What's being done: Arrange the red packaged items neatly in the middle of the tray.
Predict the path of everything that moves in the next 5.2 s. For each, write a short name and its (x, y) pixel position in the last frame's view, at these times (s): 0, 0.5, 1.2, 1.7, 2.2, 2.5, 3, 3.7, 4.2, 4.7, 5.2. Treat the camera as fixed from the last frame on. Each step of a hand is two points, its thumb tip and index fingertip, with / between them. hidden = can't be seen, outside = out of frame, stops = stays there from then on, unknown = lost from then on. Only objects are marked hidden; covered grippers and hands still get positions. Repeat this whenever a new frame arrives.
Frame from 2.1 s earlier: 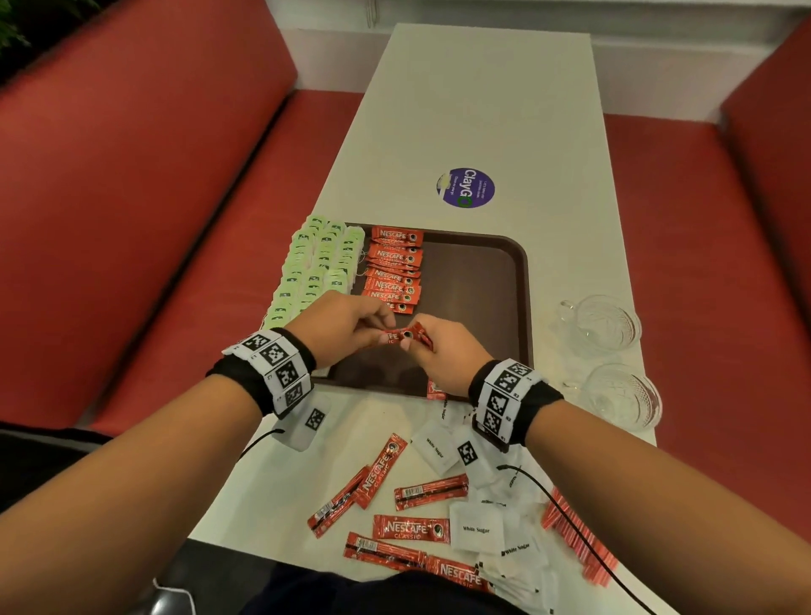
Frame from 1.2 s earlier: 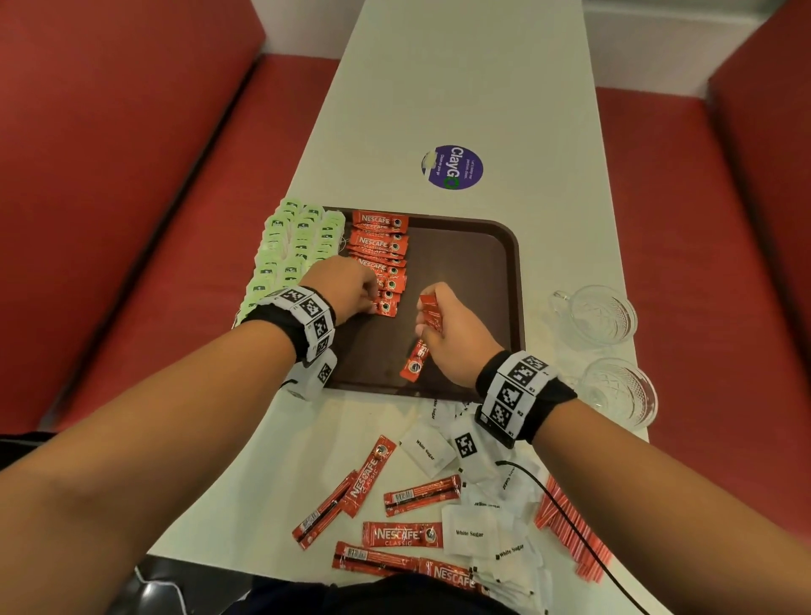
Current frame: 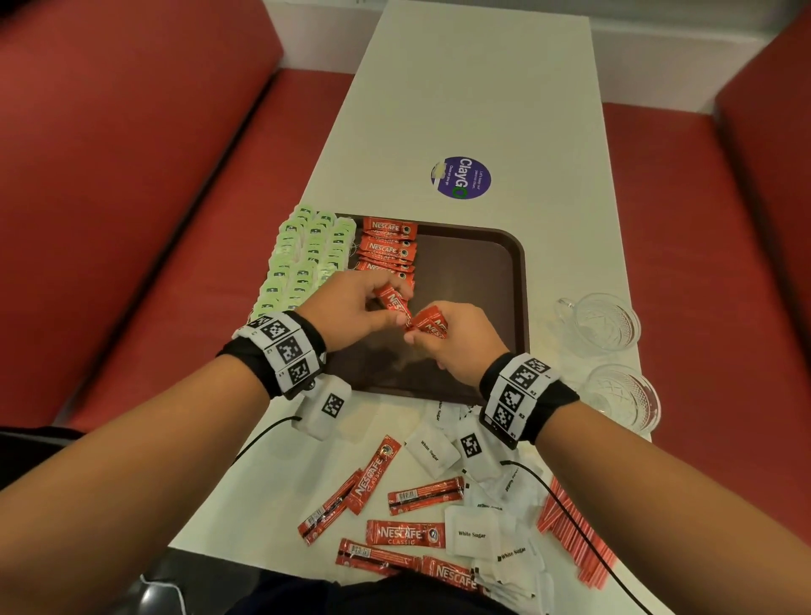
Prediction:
red Nescafe sachet: (394, 302) (383, 334) (391, 319) (391, 317) (390, 316) (390, 316) (390, 316) hidden hidden hidden hidden
red Nescafe sachet: hidden hidden hidden (423, 324) (402, 334) (382, 340) (386, 328) stops
red Nescafe sachet: hidden hidden hidden hidden hidden hidden hidden (410, 315) (393, 311) (372, 347) (385, 335)
red Nescafe sachet: (430, 321) (426, 321) (438, 318) (434, 317) (429, 319) (435, 319) (423, 297) (417, 313) (424, 313) (423, 302) (420, 315)
left hand: (404, 322)/(411, 297) (377, 330)/(374, 329) (383, 319)/(379, 314) (415, 316)/(410, 319) (401, 336)/(395, 332) (380, 336)/(371, 327) (373, 329)/(375, 314) (410, 311)/(418, 292) (377, 302)/(371, 306) (363, 342)/(359, 337) (378, 336)/(374, 325)
right hand: (403, 334)/(413, 324) (410, 325)/(413, 310) (427, 319)/(426, 332) (417, 325)/(416, 320) (413, 322)/(416, 323) (427, 327)/(425, 328) (421, 310)/(408, 307) (392, 330)/(395, 316) (406, 313)/(415, 330) (428, 306)/(431, 311) (425, 314)/(422, 327)

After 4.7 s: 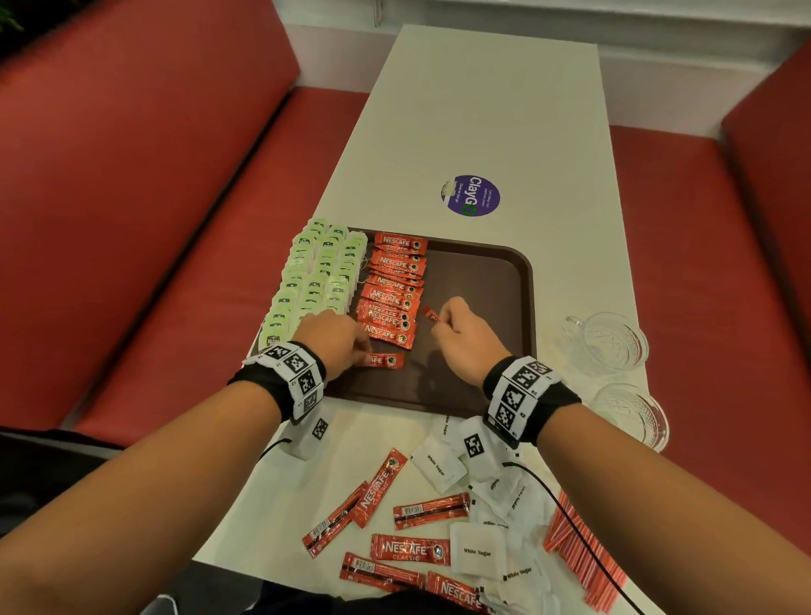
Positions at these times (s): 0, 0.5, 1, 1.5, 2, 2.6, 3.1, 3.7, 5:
red Nescafe sachet: (380, 360) (393, 347) (391, 341) (388, 335) stops
red Nescafe sachet: (433, 317) (429, 330) (424, 345) (387, 373) (396, 361) (380, 350) stops
red Nescafe sachet: (431, 511) (431, 511) (431, 511) (431, 511) (412, 501) (418, 429) (443, 439) (430, 393) (419, 364)
red Nescafe sachet: (380, 487) (380, 487) (380, 487) (380, 487) (380, 487) (380, 487) (406, 456) (392, 392) hidden
left hand: (372, 355)/(368, 350) (386, 349)/(383, 338) (420, 342)/(419, 339) (371, 364)/(369, 363) (379, 359)/(386, 359) (390, 404)/(382, 404) (406, 469)/(385, 451) (388, 385)/(388, 382) (415, 360)/(418, 352)
right hand: (438, 321)/(440, 326) (435, 329)/(432, 341) (417, 348)/(422, 352) (421, 490)/(424, 461) (424, 503)/(430, 484) (425, 448)/(436, 448) (434, 449)/(435, 426) (417, 394)/(416, 403) (413, 372)/(415, 369)

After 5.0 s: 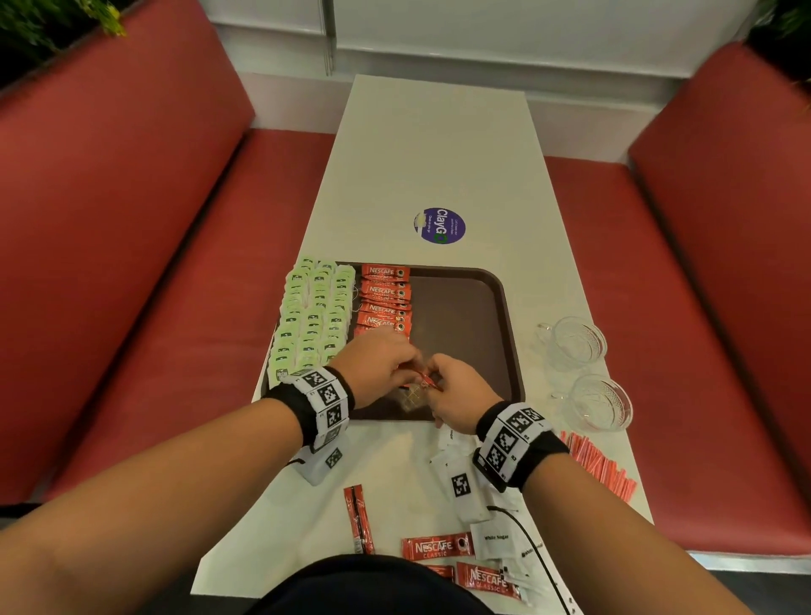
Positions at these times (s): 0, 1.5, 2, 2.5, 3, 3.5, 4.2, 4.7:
red Nescafe sachet: (426, 378) (383, 388) stops
red Nescafe sachet: (438, 572) (438, 572) (427, 567) (401, 482) (390, 428) (385, 395) stops
red Nescafe sachet: (437, 547) (437, 547) (448, 535) (431, 474) (420, 426) (435, 409) (408, 404) (385, 403)
left hand: (421, 375)/(422, 368) (428, 532)/(422, 504) (420, 576)/(416, 544) (389, 481)/(377, 482) (390, 431)/(382, 418) (371, 390)/(365, 386) (412, 408)/(403, 397) (372, 401)/(368, 394)
right hand: (421, 385)/(422, 383) (470, 594)/(479, 548) (477, 592)/(484, 566) (445, 483)/(440, 477) (410, 429)/(424, 447) (441, 413)/(440, 414) (408, 408)/(412, 414) (421, 480)/(432, 458)

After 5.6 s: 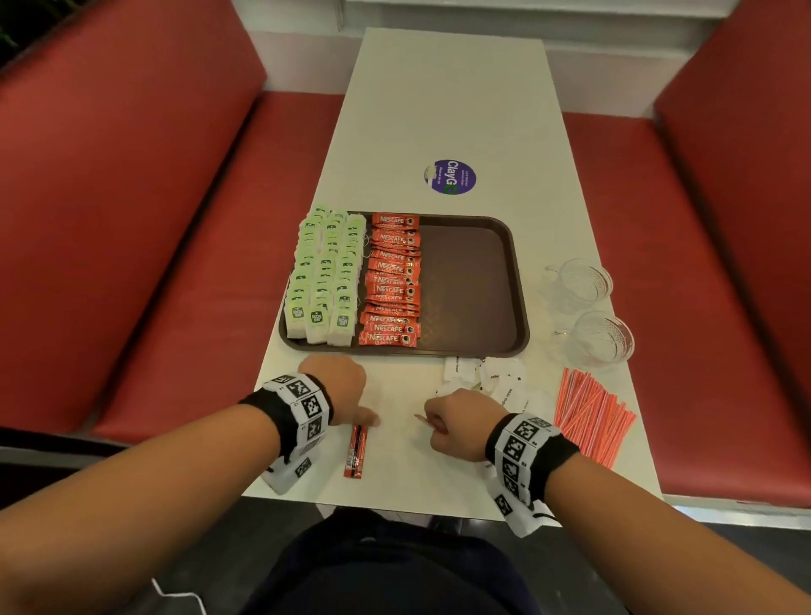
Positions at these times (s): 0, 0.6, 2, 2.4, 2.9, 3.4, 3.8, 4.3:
red Nescafe sachet: (356, 449) (404, 396) (388, 318) (392, 328) stops
red Nescafe sachet: (424, 418) (435, 383) (450, 322) (441, 324) (413, 321) (397, 326) stops
left hand: (381, 419)/(338, 399) (402, 409)/(389, 404) (381, 313)/(382, 314) (381, 326)/(376, 325) (406, 317)/(404, 315) (380, 328)/(375, 328) (374, 301)/(368, 302) (371, 276)/(367, 277)
right hand: (437, 434)/(446, 432) (434, 389)/(430, 388) (448, 326)/(447, 322) (445, 326)/(445, 326) (406, 330)/(412, 316) (438, 344)/(431, 352) (429, 335)/(428, 338) (417, 310)/(419, 309)

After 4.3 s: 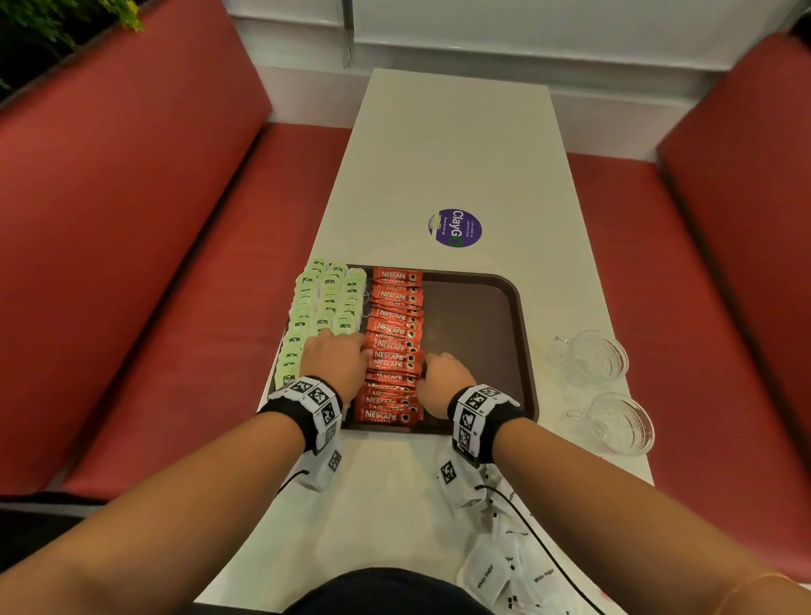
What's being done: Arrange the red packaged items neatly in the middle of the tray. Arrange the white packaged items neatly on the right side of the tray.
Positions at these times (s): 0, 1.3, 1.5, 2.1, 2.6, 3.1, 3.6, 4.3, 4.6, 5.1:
white sugar packet: hidden hidden hidden (525, 446) (500, 412) (473, 354) (449, 292) (472, 299) hidden hidden
white sugar packet: hidden hidden hidden hidden (529, 413) (528, 361) (525, 312) (512, 310) (505, 310) (495, 301)
left hand: (370, 343)/(366, 342) (470, 500)/(485, 465) (469, 502)/(474, 473) (462, 452)/(466, 453) (493, 402)/(500, 405) (460, 362)/(459, 364) (440, 293)/(440, 295) (494, 267)/(491, 292) (496, 305)/(496, 296) (493, 306)/(488, 294)
right hand: (419, 381)/(420, 377) (513, 503)/(510, 458) (515, 506)/(512, 467) (528, 457)/(528, 462) (501, 410)/(506, 412) (513, 362)/(518, 350) (523, 307)/(523, 307) (513, 304)/(511, 300) (511, 303)/(506, 303) (514, 302)/(517, 304)

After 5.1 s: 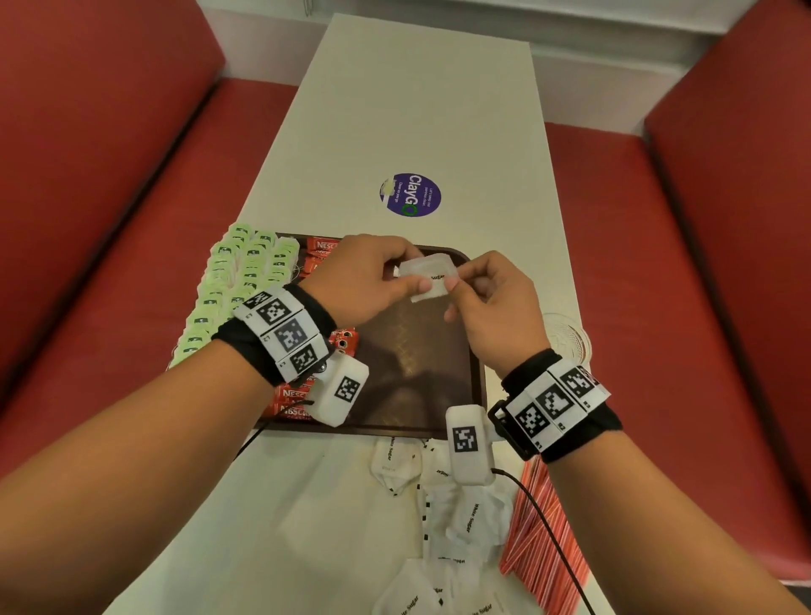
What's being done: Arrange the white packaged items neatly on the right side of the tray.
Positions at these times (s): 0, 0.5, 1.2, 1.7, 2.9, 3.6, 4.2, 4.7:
white sugar packet: (428, 275) (393, 267) stops
white sugar packet: hidden hidden hidden hidden hidden (455, 400) (434, 375) (431, 355)
bunch of white sugar packets: hidden hidden hidden (449, 454) (498, 451) (468, 404) (456, 373) (455, 348)
left hand: (427, 281)/(424, 267) (389, 270)/(381, 249) (432, 313)/(421, 313) (442, 474)/(427, 453) (437, 498)/(426, 482) (462, 411)/(410, 420) (429, 374)/(426, 376) (423, 352)/(418, 361)
right hand: (452, 277)/(455, 280) (432, 424)/(438, 407) (456, 492)/(461, 456) (456, 458)/(456, 459) (493, 463)/(493, 450) (460, 397)/(463, 385) (446, 379)/(460, 361) (428, 358)/(449, 336)

